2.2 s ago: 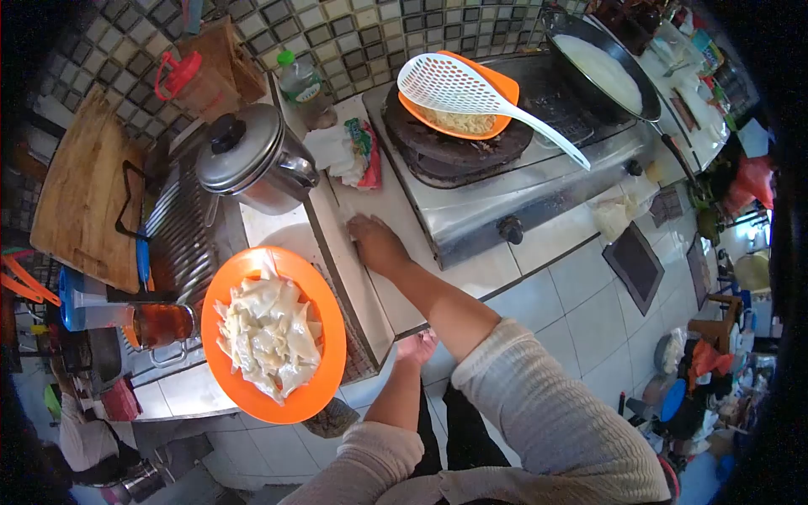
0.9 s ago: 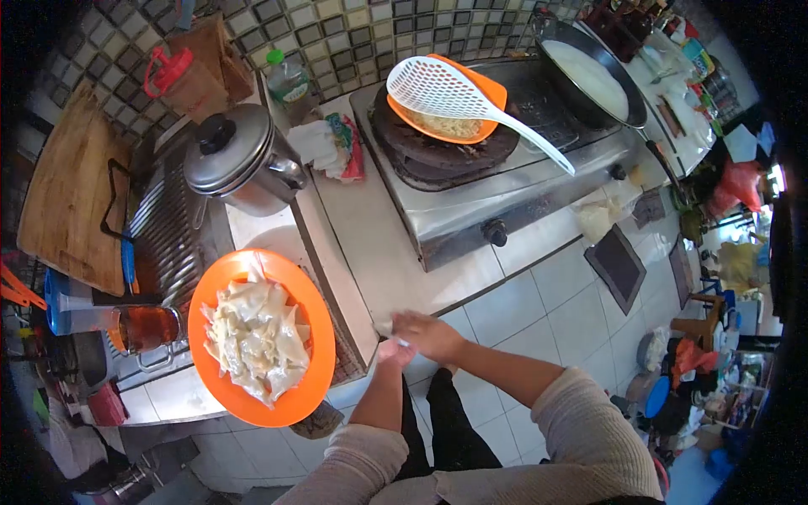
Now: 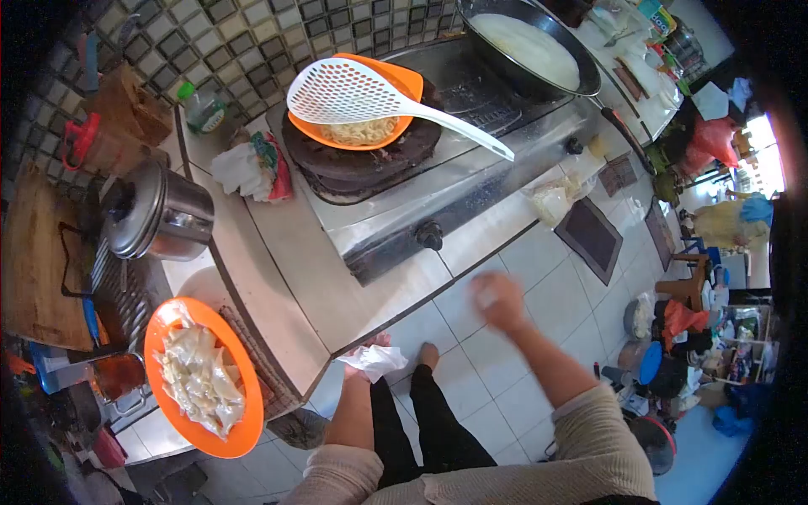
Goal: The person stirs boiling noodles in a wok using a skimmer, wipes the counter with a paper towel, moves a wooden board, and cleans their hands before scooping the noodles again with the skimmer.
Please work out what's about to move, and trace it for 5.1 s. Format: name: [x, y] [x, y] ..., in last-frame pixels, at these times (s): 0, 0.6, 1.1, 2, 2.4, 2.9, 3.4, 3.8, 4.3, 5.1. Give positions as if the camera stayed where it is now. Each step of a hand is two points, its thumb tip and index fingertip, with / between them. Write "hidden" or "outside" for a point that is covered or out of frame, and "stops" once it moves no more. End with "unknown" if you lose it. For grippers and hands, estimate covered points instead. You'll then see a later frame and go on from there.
white paper towel: [374, 361] [380, 362] [384, 359] [386, 359] [385, 359] [388, 364] [408, 360] [469, 266] [442, 263] [547, 401]
left hand: [350, 336]/[367, 329] [361, 338]/[376, 335] [375, 338]/[385, 330] [378, 337]/[386, 332] [378, 337]/[387, 329] [381, 342]/[392, 334] [408, 338]/[434, 333] [413, 341]/[433, 334] [376, 370]/[395, 362] [389, 426]/[416, 407]
right hand: [474, 289]/[478, 285] [572, 152]/[578, 145] [572, 149]/[579, 147] [572, 148]/[580, 150] [574, 145]/[580, 149] [566, 177]/[570, 166] [433, 374]/[424, 363] [488, 276]/[485, 275] [442, 260]/[438, 247] [553, 410]/[547, 398]

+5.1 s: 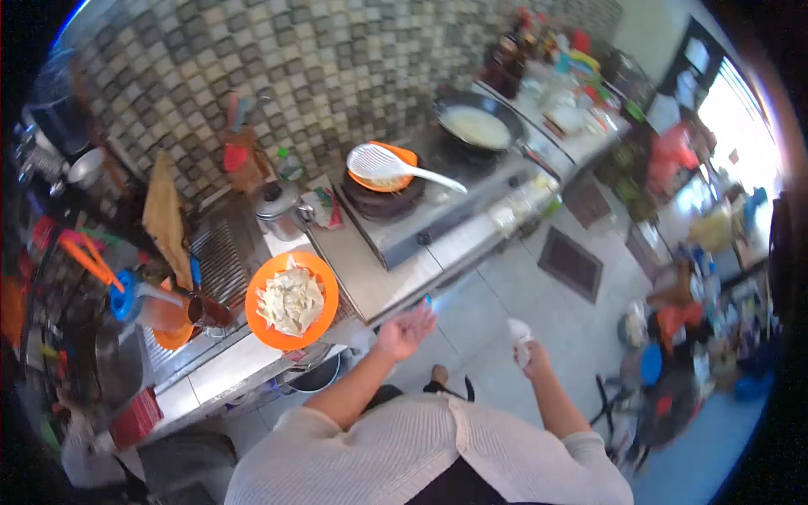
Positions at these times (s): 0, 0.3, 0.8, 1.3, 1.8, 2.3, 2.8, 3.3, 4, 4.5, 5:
white paper towel: [519, 338] [499, 440] outside outside outside hidden hidden hidden hidden hidden hidden
left hand: [408, 316]/[422, 305] [469, 329]/[486, 328] [498, 502]/[489, 504] outside outside [442, 496]/[444, 491] [435, 342]/[432, 350] [589, 196]/[605, 200] [572, 127]/[569, 132] [566, 123]/[564, 126] [575, 129]/[572, 131]
right hand: [525, 343]/[520, 338] [504, 445]/[501, 438] outside outside outside outside [507, 468]/[509, 468] [614, 365]/[607, 366] [627, 242]/[625, 244] [618, 219]/[616, 211] [612, 183]/[610, 186]

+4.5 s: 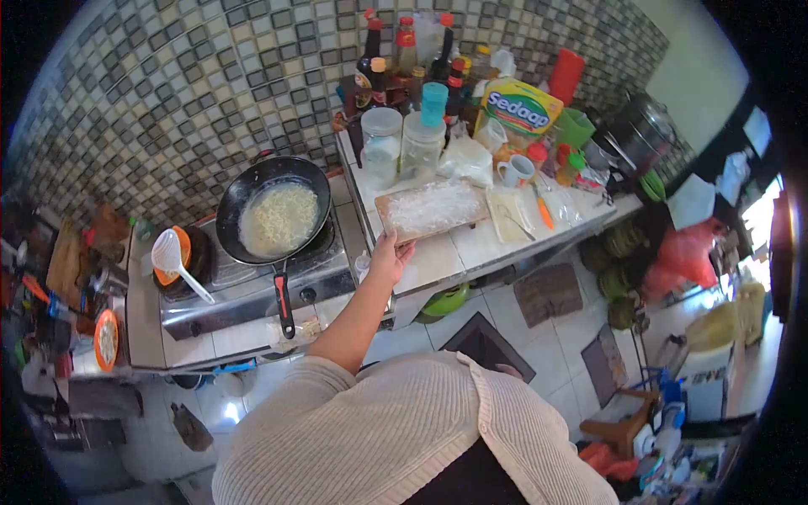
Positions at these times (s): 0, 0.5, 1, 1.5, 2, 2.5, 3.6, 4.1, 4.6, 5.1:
white paper towel: hidden hidden hidden hidden hidden hidden hidden hidden [469, 253] [450, 172]
flour-dusted wooden board: [433, 210] [397, 226] [186, 331] [209, 357] [218, 354] [161, 375] [146, 339] [154, 330] stops
left hand: [393, 229]/[398, 231] [337, 265]/[344, 262] [170, 393]/[174, 383] [188, 389]/[193, 383] [193, 376]/[201, 371] [173, 413]/[178, 406] [166, 366]/[168, 370] [172, 357]/[172, 359] [242, 361]/[235, 358] [377, 321]/[383, 325]
right hand: [492, 379]/[496, 365] [504, 327]/[500, 328] [470, 328]/[467, 329] [435, 355]/[438, 355] [416, 365]/[421, 366] [407, 353]/[414, 354] [409, 355]/[418, 357] [421, 347]/[419, 346] [472, 253]/[470, 242] [455, 181]/[451, 171]

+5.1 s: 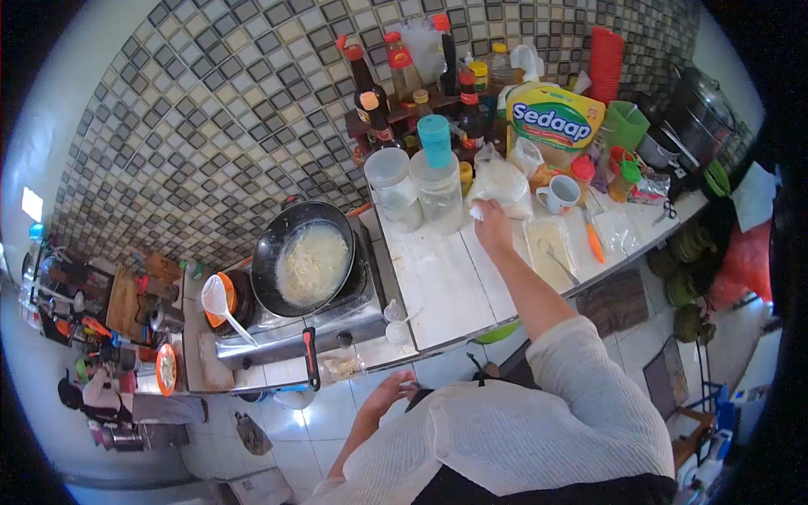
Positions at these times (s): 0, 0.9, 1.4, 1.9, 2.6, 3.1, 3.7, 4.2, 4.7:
white paper towel: [476, 212] [405, 238] [425, 264] [443, 288] [442, 279] [449, 291] [479, 287] [449, 311] [463, 310]
left hand: [401, 375]/[411, 375] [458, 349]/[474, 351] [455, 352]/[471, 349] [474, 341]/[489, 338] [474, 340]/[488, 336] [473, 338]/[487, 333] [461, 343]/[475, 338] [457, 344]/[469, 342] [457, 345]/[467, 342]
right hand: [482, 222]/[477, 210] [417, 248]/[413, 246] [446, 286]/[431, 284] [452, 289]/[439, 284] [454, 283]/[438, 282] [464, 294]/[445, 289] [490, 289]/[474, 280] [465, 317]/[446, 310] [472, 319]/[455, 310]

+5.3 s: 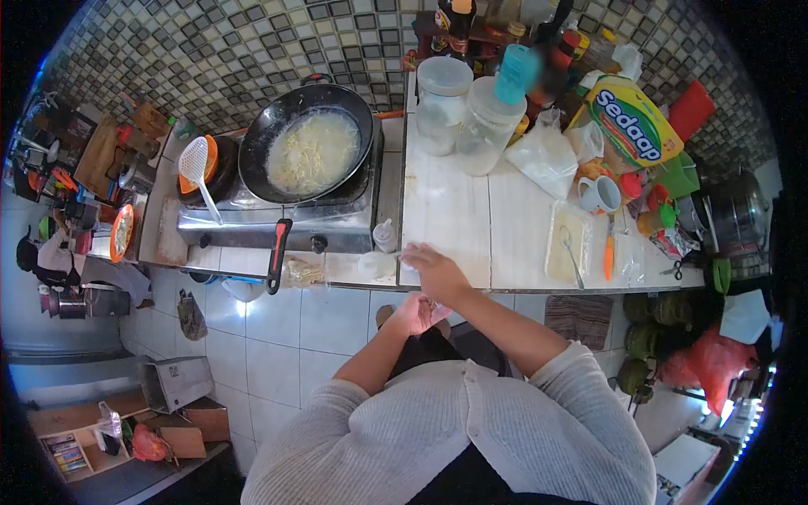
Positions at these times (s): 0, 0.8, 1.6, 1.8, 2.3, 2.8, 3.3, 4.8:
white paper towel: [408, 261] [450, 292] [496, 295] [502, 298] [524, 293] [511, 231] [477, 230] [593, 283]
left hand: [431, 297]/[443, 296] [424, 296]/[435, 298] [438, 292]/[452, 294] [438, 292]/[453, 295] [440, 295]/[451, 296] [437, 296]/[442, 302] [439, 296]/[446, 299] [477, 301]/[487, 308]
right hand: [426, 269]/[409, 256] [472, 296]/[457, 286] [500, 309]/[491, 289] [509, 307]/[502, 287] [520, 305]/[515, 283] [511, 243]/[511, 220] [488, 239]/[477, 218] [589, 298]/[598, 278]

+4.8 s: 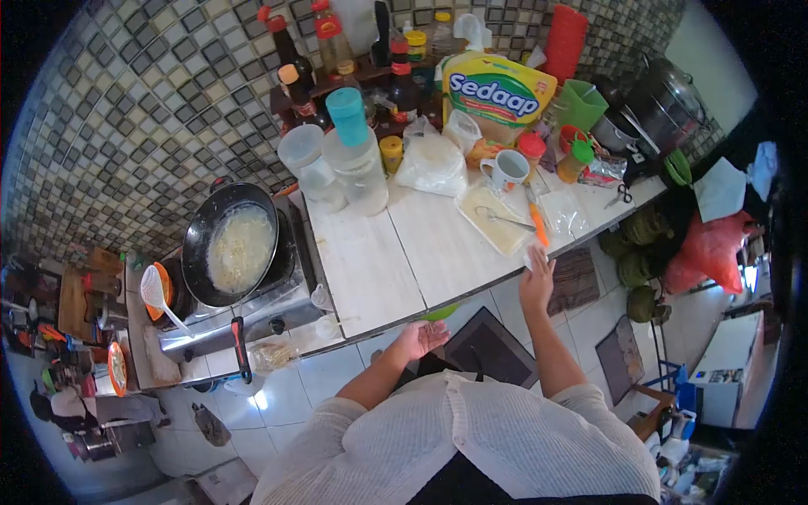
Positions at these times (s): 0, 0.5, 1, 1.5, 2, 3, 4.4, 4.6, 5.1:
white paper towel: [528, 258] [502, 285] [517, 260] [527, 241] [550, 246] [372, 429] outside [224, 487] outside
left hand: [429, 321]/[441, 323] [438, 317]/[449, 317] [441, 321]/[452, 321] [439, 323]/[450, 322] [436, 325]/[446, 324] [289, 416]/[295, 417] [182, 429]/[177, 433] [178, 417]/[171, 423] outside
right hand: [530, 273]/[531, 250] [510, 297]/[506, 275] [523, 268]/[521, 254] [535, 253]/[532, 242] [551, 259]/[547, 246] [374, 429]/[378, 420] outside [226, 490]/[230, 486] outside/[180, 504]

